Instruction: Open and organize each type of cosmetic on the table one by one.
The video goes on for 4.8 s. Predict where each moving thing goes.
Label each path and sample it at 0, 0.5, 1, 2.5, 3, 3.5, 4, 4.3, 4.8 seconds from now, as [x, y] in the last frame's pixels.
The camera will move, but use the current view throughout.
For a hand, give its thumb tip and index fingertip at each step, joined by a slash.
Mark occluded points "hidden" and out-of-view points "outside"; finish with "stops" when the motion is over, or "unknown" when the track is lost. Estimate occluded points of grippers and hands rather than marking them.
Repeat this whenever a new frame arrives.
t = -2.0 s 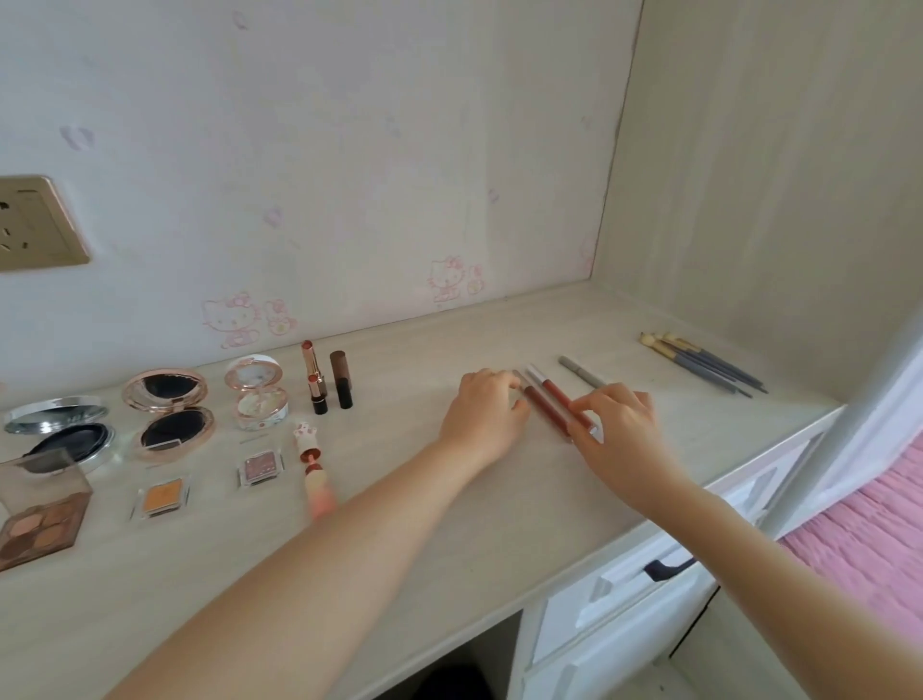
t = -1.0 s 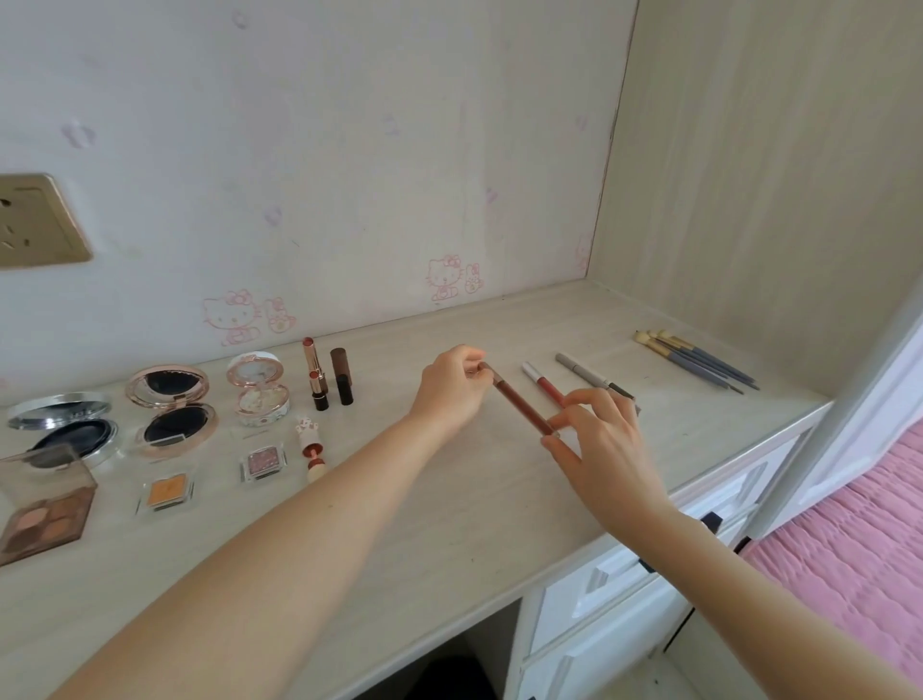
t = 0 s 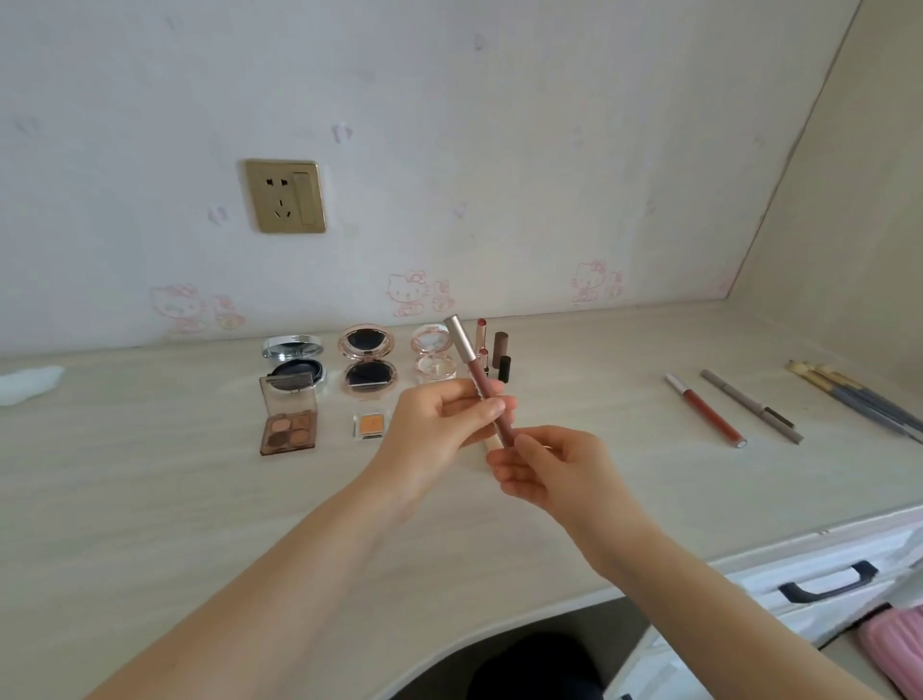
brown Colorkey lip gloss with rose-gold cap: [482, 381] [415, 411] [391, 462] [395, 465] [396, 468] [395, 464] [395, 463] [395, 459] [422, 454]
left hand: [496, 404]/[505, 392] [409, 434]/[420, 429] [381, 476]/[379, 449] [380, 475]/[383, 455] [381, 476]/[384, 457] [380, 473]/[381, 452] [378, 471]/[380, 450] [375, 467]/[378, 448] [387, 478]/[405, 442]
right hand: [524, 439]/[500, 440] [459, 438]/[434, 452] [441, 438]/[426, 467] [447, 464]/[439, 451] [446, 470]/[439, 460] [444, 463]/[442, 453] [453, 444]/[439, 449] [448, 456]/[433, 451] [489, 429]/[482, 414]

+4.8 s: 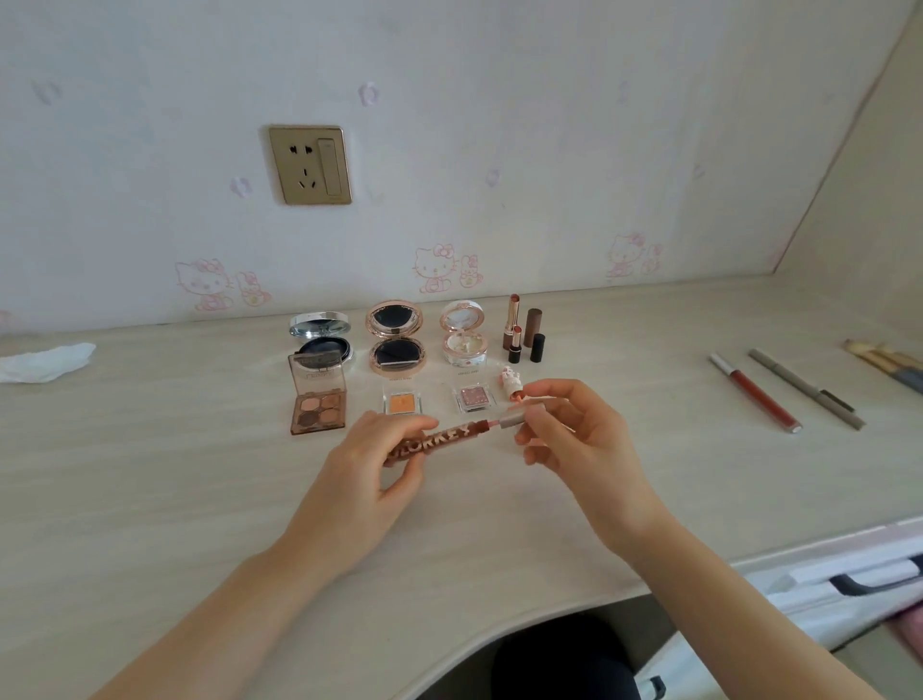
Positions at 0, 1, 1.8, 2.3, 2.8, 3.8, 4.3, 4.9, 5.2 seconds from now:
brown Colorkey lip gloss with rose-gold cap: [456, 436] [585, 425] [560, 442] [568, 460] [544, 414] stops
red lip gloss with silver cap: [756, 393] [756, 393] [756, 393] [756, 393] [756, 393] [760, 398] [741, 397] [662, 393] [587, 406]
left hand: [422, 460]/[441, 424] [623, 500]/[609, 444] [604, 485]/[582, 457] [610, 490]/[589, 456] [619, 449]/[607, 437] [737, 365]/[719, 337] [705, 370]/[693, 344] [599, 370]/[616, 356] [535, 401]/[537, 395]
right hand: [529, 412]/[522, 395] [577, 342]/[571, 341] [525, 370]/[524, 367] [544, 358]/[536, 357] [661, 416]/[644, 403] [799, 412]/[788, 408] [793, 420]/[784, 413] [723, 425]/[711, 409] [651, 417]/[641, 399]

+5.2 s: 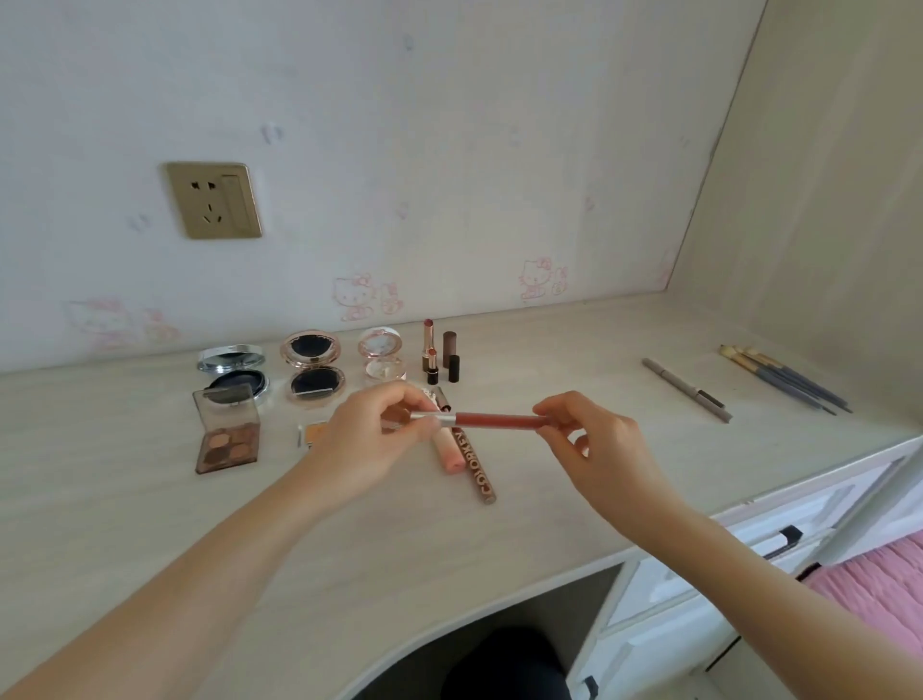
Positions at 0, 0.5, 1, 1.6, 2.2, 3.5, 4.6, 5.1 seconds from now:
red lip gloss with silver cap: [486, 420] [362, 411] [324, 418] [339, 482] [344, 482] [346, 479] [418, 463] [518, 454]
left hand: [438, 419]/[439, 413] [349, 412]/[358, 398] [319, 439]/[327, 419] [328, 493]/[327, 478] [328, 494]/[328, 474] [325, 492]/[326, 471] [393, 500]/[405, 466] [534, 518]/[534, 465]
right hand: [544, 426]/[534, 410] [409, 441]/[401, 442] [371, 454]/[357, 458] [379, 457]/[369, 482] [389, 457]/[377, 468] [383, 479]/[386, 466] [463, 412]/[450, 395] [509, 374]/[501, 370]

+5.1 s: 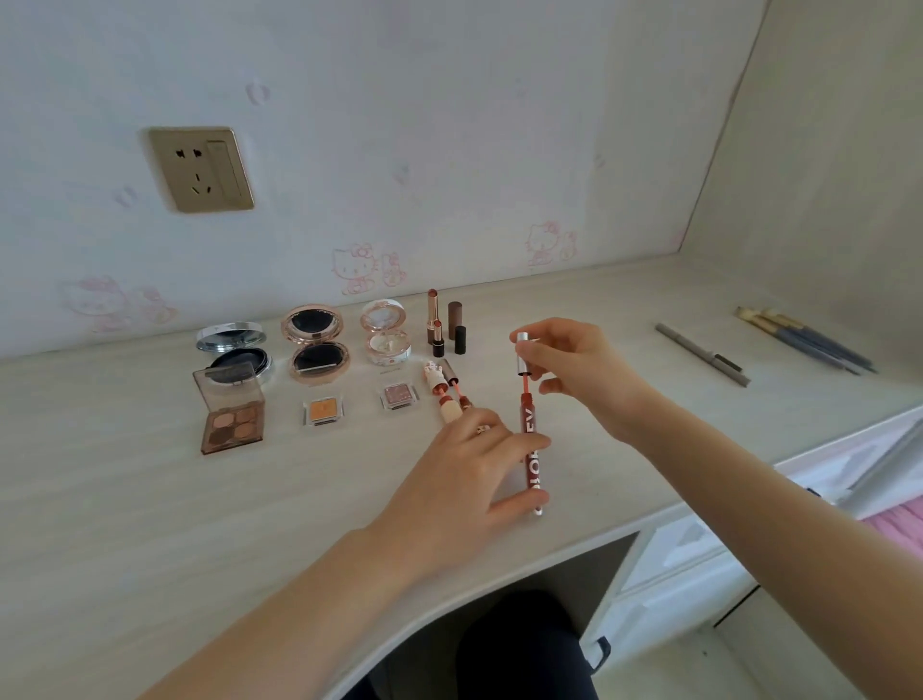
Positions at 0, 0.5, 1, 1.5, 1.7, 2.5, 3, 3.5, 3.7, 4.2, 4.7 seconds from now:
red lip gloss with silver cap: [529, 426] [528, 417] [508, 418] [498, 422] [499, 422] [505, 434] [491, 393] stops
left hand: [548, 490]/[547, 437] [562, 488]/[544, 424] [541, 468]/[518, 414] [537, 464]/[516, 426] [536, 464]/[516, 424] [537, 461]/[520, 417] [579, 407]/[579, 389] [654, 358]/[659, 352] [658, 347]/[661, 331] [654, 337]/[656, 321] [655, 341]/[653, 325]
right hand: [518, 343]/[510, 339] [513, 336]/[506, 338] [470, 341]/[469, 343] [457, 355]/[460, 356] [457, 357]/[459, 357] [535, 377]/[525, 368] [652, 413]/[636, 399] [744, 382]/[731, 370] [758, 374]/[747, 363] [742, 370]/[738, 367] [743, 374]/[734, 371]

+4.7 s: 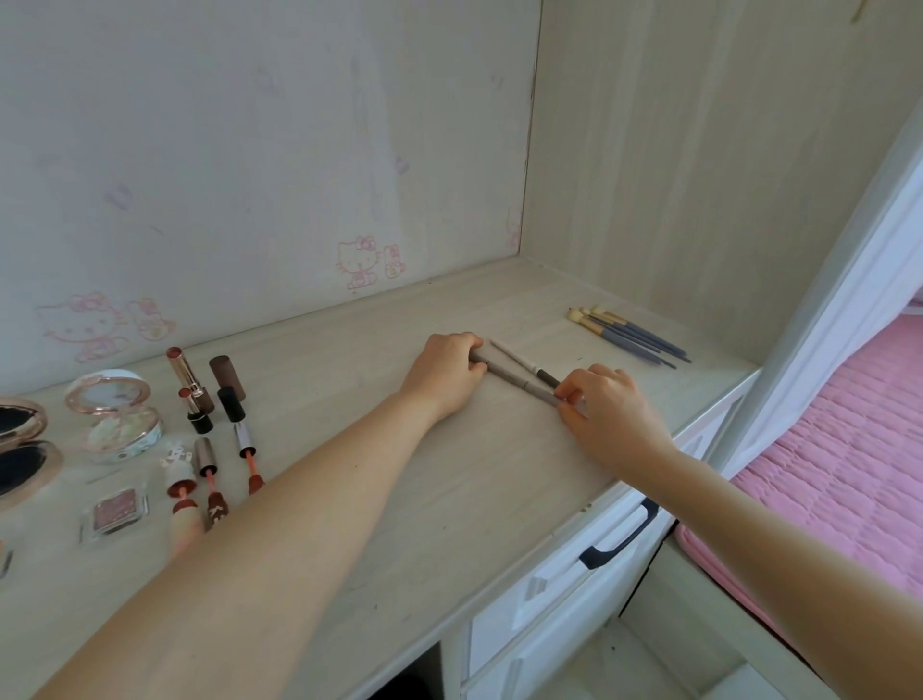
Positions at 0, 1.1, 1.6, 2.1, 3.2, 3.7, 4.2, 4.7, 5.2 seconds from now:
gray eyebrow pencil: [516, 381] [306, 434] [21, 509] outside outside outside outside outside [272, 498]
gray eyebrow pencil cap: hidden hidden hidden hidden hidden [144, 597] [180, 562] [325, 478] [392, 451]
left hand: [480, 362]/[479, 343] [247, 401]/[250, 404] [41, 468]/[64, 449] outside outside outside outside [153, 571]/[158, 549] [326, 460]/[322, 445]
right hand: [563, 391]/[557, 387] [394, 467]/[390, 457] [140, 598]/[143, 587] [19, 569]/[23, 587] [31, 663]/[31, 652] [61, 637]/[67, 619] [90, 618]/[66, 572] [269, 520]/[265, 476] [375, 482]/[365, 458]

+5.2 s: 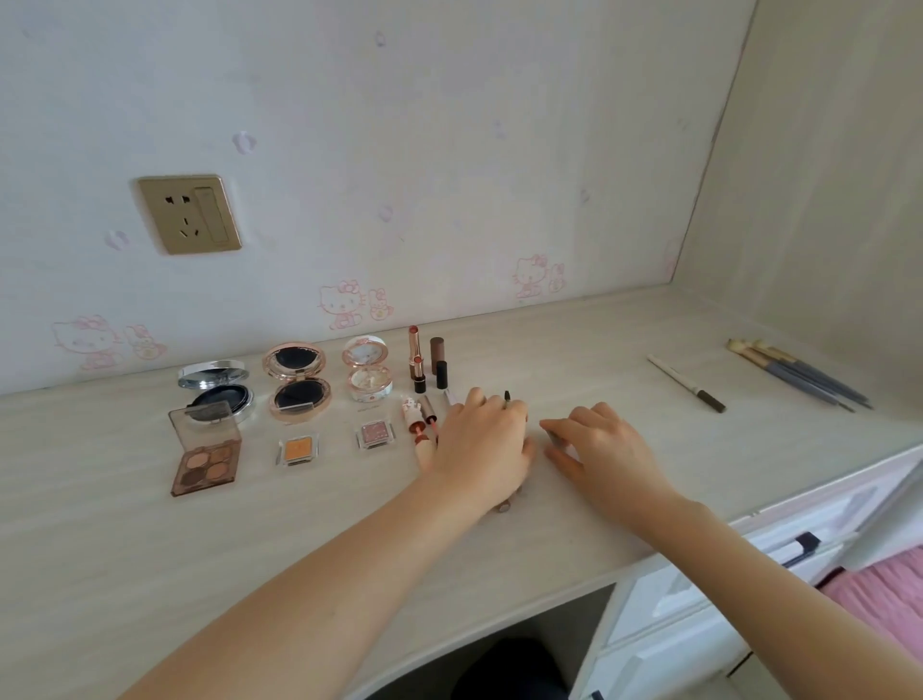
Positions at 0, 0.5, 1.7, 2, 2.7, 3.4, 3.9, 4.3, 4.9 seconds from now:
gray eyebrow pencil: [509, 440] [510, 453] [478, 438] [485, 432] stops
gray eyebrow pencil cap: [555, 437] [554, 444] [489, 437] [493, 435] [502, 429] [502, 429] [502, 429] [502, 429] hidden
slim white makeup pencil with dark cap: [687, 384] [687, 384] [687, 384] [687, 384] [687, 384] [684, 386] [647, 374] [555, 391] [381, 456]
left hand: [530, 426]/[521, 415] [538, 448]/[521, 433] [511, 465]/[482, 454] [515, 426]/[512, 407] [649, 386]/[647, 365] [643, 377]/[651, 352] [608, 368]/[617, 363] [529, 391]/[536, 385] [365, 467]/[373, 457]
right hand: [554, 455]/[548, 434] [547, 453]/[541, 432] [503, 435]/[492, 422] [545, 428]/[536, 411] [727, 398]/[726, 377] [737, 402]/[725, 406] [713, 389]/[702, 407] [619, 378]/[611, 420] [428, 433]/[436, 476]

